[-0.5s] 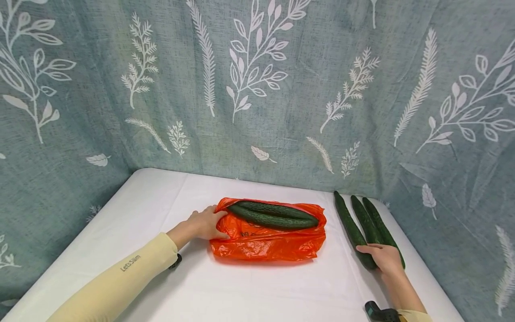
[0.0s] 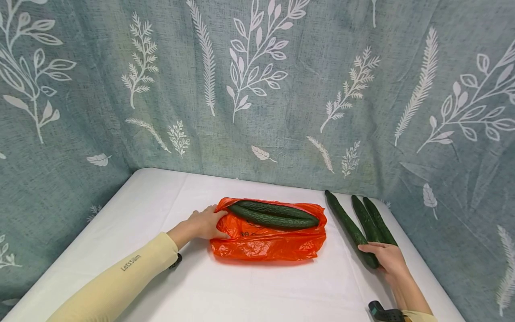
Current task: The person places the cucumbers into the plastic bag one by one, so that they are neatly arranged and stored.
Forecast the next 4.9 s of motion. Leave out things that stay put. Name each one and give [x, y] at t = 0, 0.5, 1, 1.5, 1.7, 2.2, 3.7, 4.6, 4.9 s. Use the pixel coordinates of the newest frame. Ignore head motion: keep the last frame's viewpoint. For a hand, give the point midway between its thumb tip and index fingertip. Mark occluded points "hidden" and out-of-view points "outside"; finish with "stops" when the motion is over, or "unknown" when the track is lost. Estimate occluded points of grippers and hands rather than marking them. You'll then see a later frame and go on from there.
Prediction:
long slender green cucumber: [347, 230] [343, 230] [341, 229] [342, 229] [343, 229] [347, 223] [303, 209] [279, 223] [276, 222]

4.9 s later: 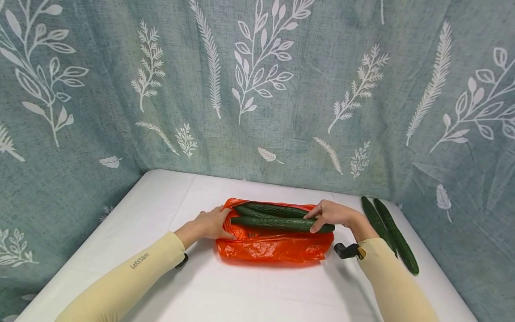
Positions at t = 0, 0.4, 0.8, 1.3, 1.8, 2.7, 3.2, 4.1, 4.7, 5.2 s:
long slender green cucumber: [282, 224] [281, 227] [280, 229] [280, 231] stops
right hand: [310, 223] [308, 225] [308, 230] [308, 232] [318, 234] [321, 238] [322, 238] [333, 238] stops

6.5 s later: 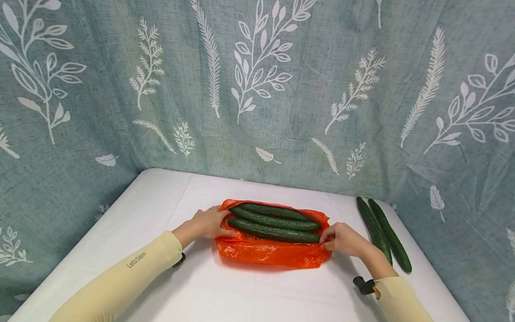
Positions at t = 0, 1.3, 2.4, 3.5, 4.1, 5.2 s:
right hand: [325, 243] [353, 228] [385, 232] [387, 244] stops

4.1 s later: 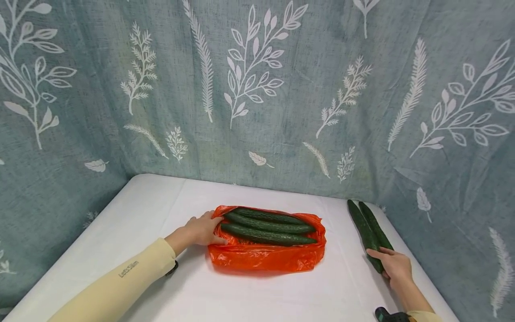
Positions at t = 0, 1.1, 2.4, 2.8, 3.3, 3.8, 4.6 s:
thick dark green cucumber: [366, 234] [365, 234] [357, 225] [349, 220] [334, 215] [314, 215] [290, 217]
right hand: [376, 246] [376, 247] [372, 236] [366, 232] [354, 227] [338, 226] [320, 224]

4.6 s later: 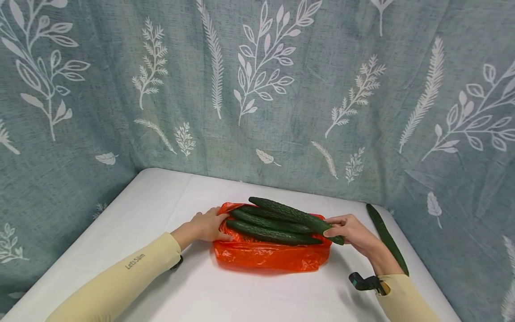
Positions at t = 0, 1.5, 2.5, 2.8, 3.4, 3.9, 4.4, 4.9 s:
thick dark green cucumber: [298, 216] [278, 215] stops
right hand: [327, 225] [305, 217] [304, 214] [304, 214] [306, 214] [315, 214] [334, 215] [351, 218]

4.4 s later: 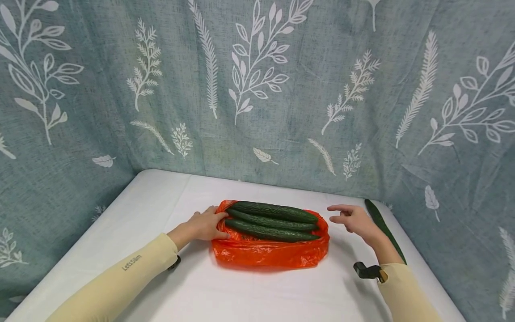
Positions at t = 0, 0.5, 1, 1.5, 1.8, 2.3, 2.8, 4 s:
right hand: [332, 212] [348, 215] [363, 217] [378, 220] [388, 223] [396, 229] [397, 235] [394, 241]

